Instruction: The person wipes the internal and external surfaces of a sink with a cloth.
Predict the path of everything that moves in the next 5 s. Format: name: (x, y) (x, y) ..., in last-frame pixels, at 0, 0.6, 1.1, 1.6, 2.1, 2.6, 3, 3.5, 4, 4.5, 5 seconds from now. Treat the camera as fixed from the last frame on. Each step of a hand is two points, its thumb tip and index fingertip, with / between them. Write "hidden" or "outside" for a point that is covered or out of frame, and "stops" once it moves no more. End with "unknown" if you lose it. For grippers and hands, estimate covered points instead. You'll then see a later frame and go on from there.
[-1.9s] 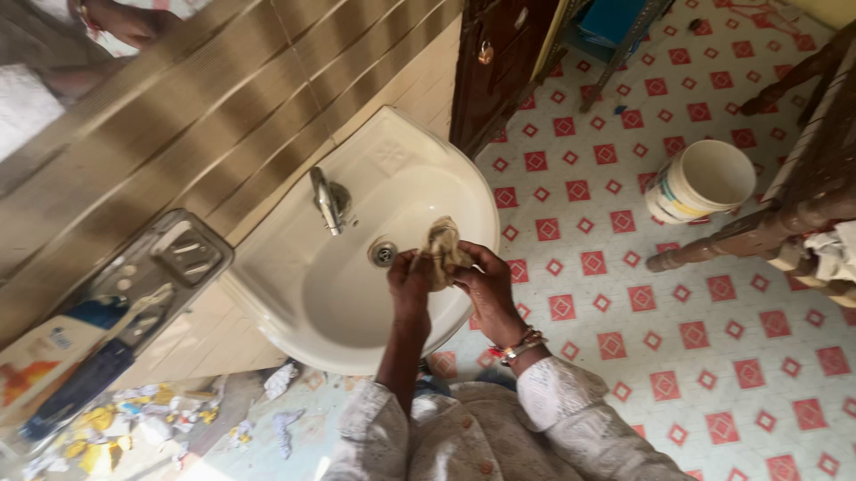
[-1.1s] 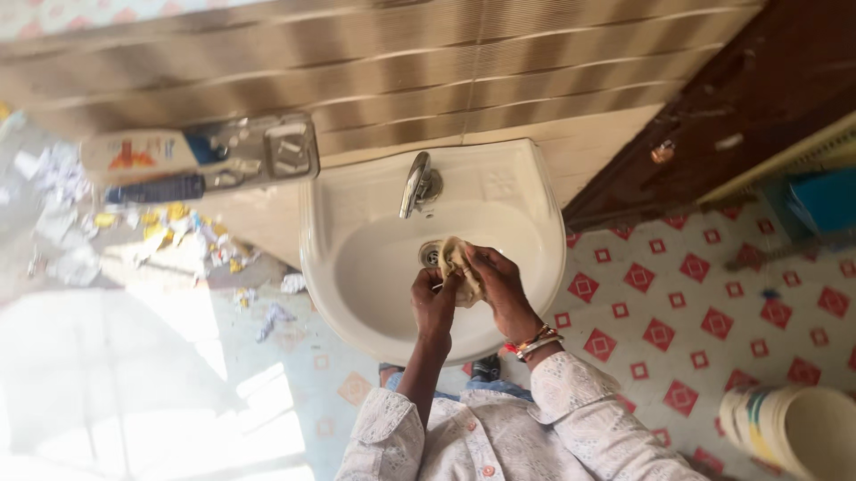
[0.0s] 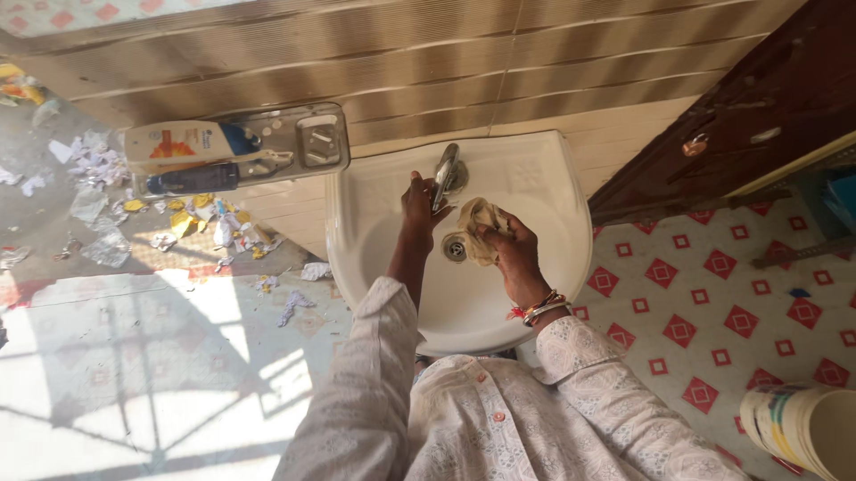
beige cleaning cloth: (480, 227) (483, 232) (478, 238) (489, 243) (486, 248) (481, 264) (468, 283) (468, 283) (468, 283) (466, 269) (464, 278)
chrome swivel faucet: (445, 175) (454, 163) (445, 174) (449, 175) (449, 174) (448, 175) (453, 175) (453, 171) (461, 173) (463, 178) (457, 174)
left hand: (415, 176)/(436, 183) (438, 164)/(449, 170) (433, 181)/(443, 182) (434, 180)/(443, 179) (432, 182)/(439, 185) (436, 208)/(431, 184) (438, 206)/(441, 183) (442, 189)/(441, 186) (445, 195)/(449, 193) (439, 190)/(445, 191) (425, 179)/(447, 189)
right hand: (482, 229)/(486, 210) (484, 231)/(487, 215) (482, 239)/(485, 221) (490, 245)/(495, 227) (488, 249)/(492, 232) (481, 261)/(481, 248) (484, 252)/(484, 243) (435, 195)/(440, 196) (451, 201)/(451, 199) (463, 259)/(470, 246) (463, 301)/(472, 290)

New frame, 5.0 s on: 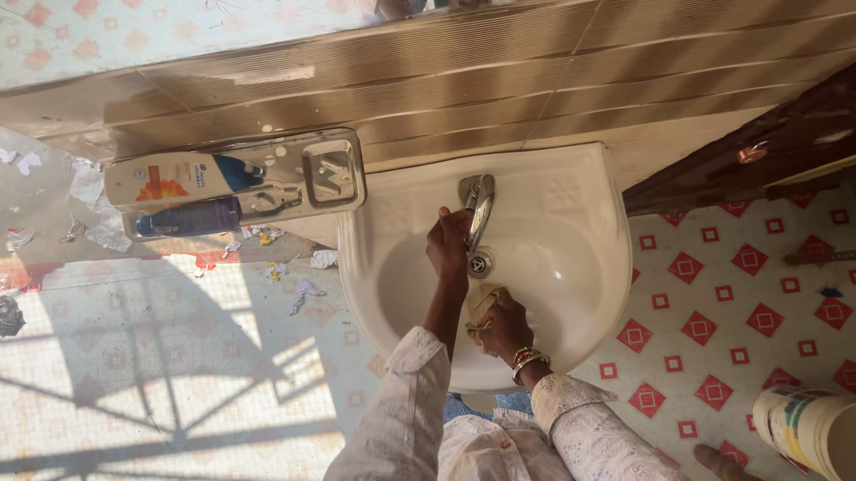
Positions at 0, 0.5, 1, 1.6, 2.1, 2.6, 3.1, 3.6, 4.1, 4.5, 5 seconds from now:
beige cleaning cloth: (481, 310) (492, 317) (508, 276) (486, 254) (483, 256) (488, 263) (486, 272) (478, 265) (475, 266) (490, 264) (491, 266)
chrome swivel faucet: (480, 208) (488, 196) (497, 188) (493, 199) stops
left hand: (443, 210)/(467, 216) (464, 211)/(504, 221) (501, 204)/(489, 205) (491, 247)/(479, 231) (457, 246)/(460, 244) (477, 261)/(486, 263) (465, 252)/(479, 260) (460, 261)/(467, 261) (424, 260)/(441, 270) (467, 253)/(475, 253) (464, 242)/(481, 242)
right hand: (479, 331)/(488, 319) (486, 293)/(491, 296) (508, 249)/(494, 248) (494, 244)/(487, 239) (511, 262)/(517, 244) (501, 258)/(495, 244) (497, 242)/(491, 256) (494, 251)/(491, 258) (523, 250)/(534, 236) (520, 253)/(520, 237) (515, 255)/(502, 253)

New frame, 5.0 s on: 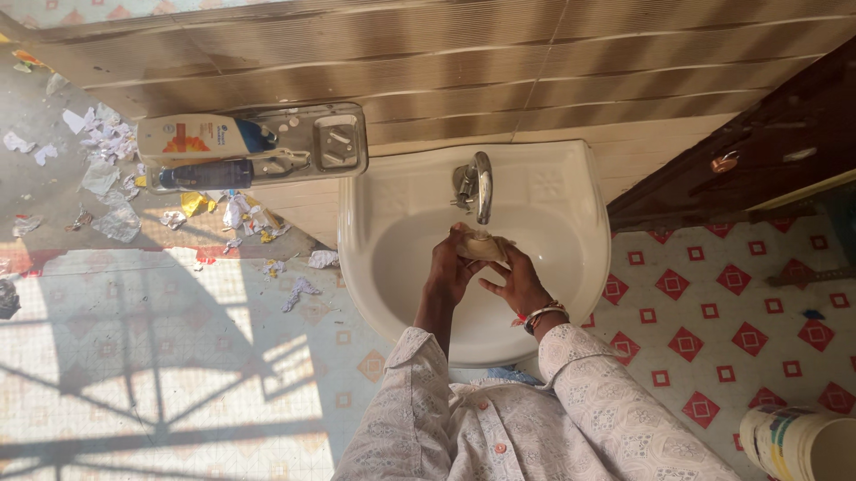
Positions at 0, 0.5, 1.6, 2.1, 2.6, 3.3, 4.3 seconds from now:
beige cleaning cloth: (480, 247) (478, 252) (478, 256) (472, 260) (479, 248) (473, 261) (464, 263)
left hand: (457, 227)/(473, 229) (464, 236)/(466, 239) (475, 253)/(450, 239) (473, 260)/(438, 241) (484, 258)/(465, 239) (466, 259)/(469, 255) (447, 259)/(446, 254)
right hand: (504, 242)/(493, 242) (492, 231)/(484, 231) (481, 245)/(476, 238) (473, 233)/(466, 238) (486, 223)/(474, 224) (495, 225)/(478, 238) (479, 257)/(478, 245)

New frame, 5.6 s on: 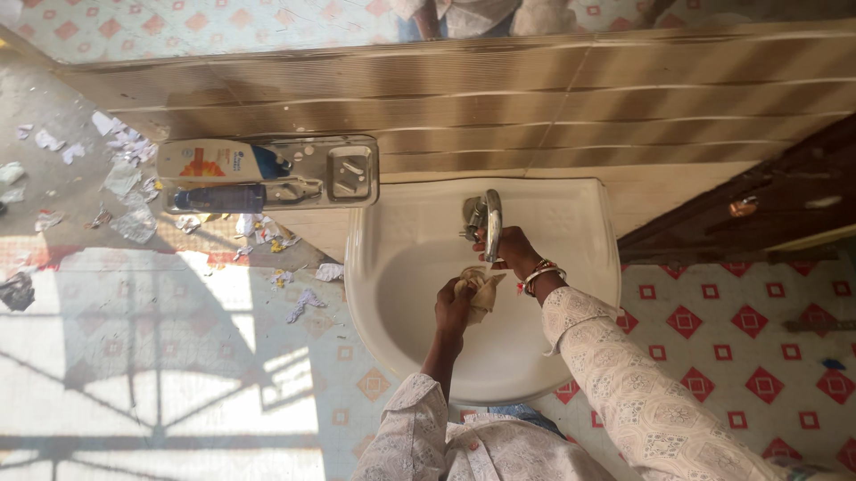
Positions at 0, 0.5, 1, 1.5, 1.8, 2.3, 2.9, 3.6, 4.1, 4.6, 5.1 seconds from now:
beige cleaning cloth: (479, 290) (480, 292) (470, 282) (445, 293) (478, 287) (491, 287) (482, 295) (472, 299) (487, 287) (500, 226) (518, 220)
chrome swivel faucet: (491, 220) (494, 222) (494, 224) (494, 224) (494, 224) (494, 224) (494, 224) (465, 225) (470, 231) stops
left hand: (471, 286)/(473, 280) (468, 288)/(475, 284) (458, 280)/(459, 274) (433, 288)/(434, 283) (467, 283)/(466, 279) (471, 277)/(480, 274) (447, 229)/(457, 250) (455, 233)/(446, 243) (461, 281)/(449, 269) (504, 289)/(497, 284) (516, 258)/(492, 235)
right hand: (479, 230)/(475, 236) (484, 235)/(477, 237) (488, 266)/(478, 269) (483, 274)/(483, 270) (533, 237)/(524, 235) (497, 261)/(478, 267) (492, 280)/(480, 275) (489, 281)/(472, 277) (508, 277)/(492, 273) (505, 237)/(512, 216) (520, 246)/(516, 233)

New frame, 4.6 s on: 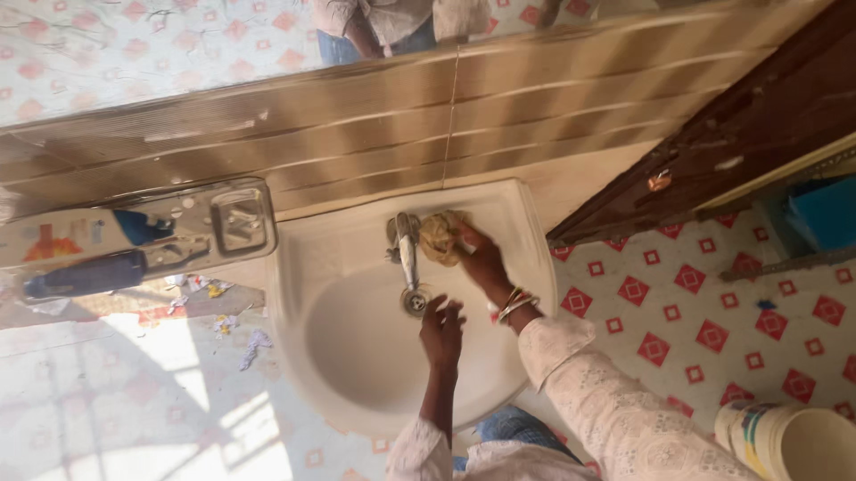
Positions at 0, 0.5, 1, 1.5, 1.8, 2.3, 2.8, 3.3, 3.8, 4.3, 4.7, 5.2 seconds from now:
beige cleaning cloth: (443, 235) (458, 228) (473, 226) (465, 228) (477, 241) (464, 273) (492, 246) (478, 245) (504, 206) (491, 234) (509, 232) (507, 226)
left hand: (453, 302)/(447, 296) (459, 270)/(432, 249) (468, 250)/(451, 229) (462, 267)/(446, 234) (471, 272)/(460, 246) (450, 297)/(444, 285) (476, 274)/(461, 260) (487, 263)/(470, 256) (513, 235)/(493, 223) (528, 245)/(496, 231) (545, 244)/(514, 229) (540, 237)/(511, 218)
right hand: (449, 247)/(455, 221) (464, 255)/(458, 242) (479, 240)/(480, 210) (472, 254)/(472, 227) (483, 264)/(483, 246) (497, 261)/(499, 249) (531, 210)/(528, 194) (505, 244)/(496, 235) (522, 187)/(515, 180) (512, 216)/(498, 198) (536, 216)/(529, 189) (536, 225)/(531, 191)

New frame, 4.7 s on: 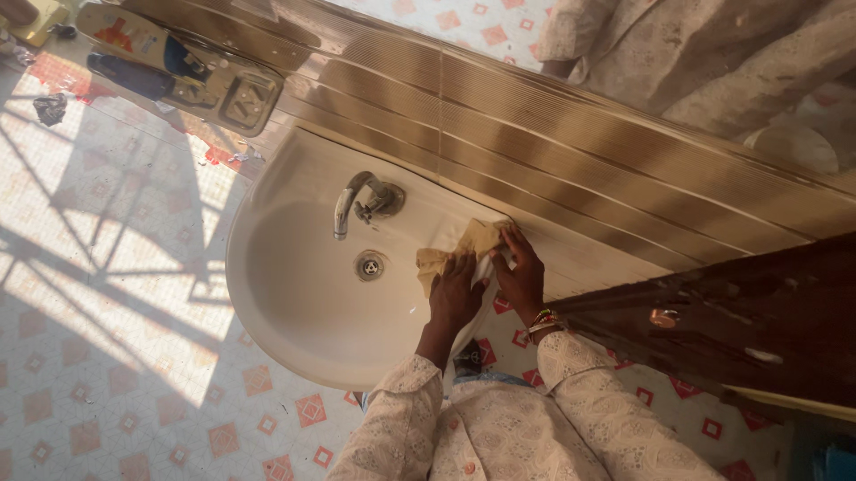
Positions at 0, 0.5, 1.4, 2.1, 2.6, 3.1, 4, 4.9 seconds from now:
beige cleaning cloth: (461, 249) (465, 243) (458, 248) (464, 247) (473, 246) (474, 242) (440, 227) (413, 216)
left hand: (485, 281)/(471, 252) (486, 273)/(476, 240) (488, 290)/(459, 246) (497, 275)/(480, 250) (504, 272)/(493, 245) (512, 262)/(502, 233) (463, 269)/(433, 233) (431, 250)/(400, 216)
right hand: (492, 251)/(504, 226) (488, 260)/(507, 230) (489, 274)/(497, 238) (485, 268)/(497, 233) (504, 263)/(514, 240) (509, 262)/(517, 236) (473, 241)/(470, 223) (441, 248)/(428, 217)

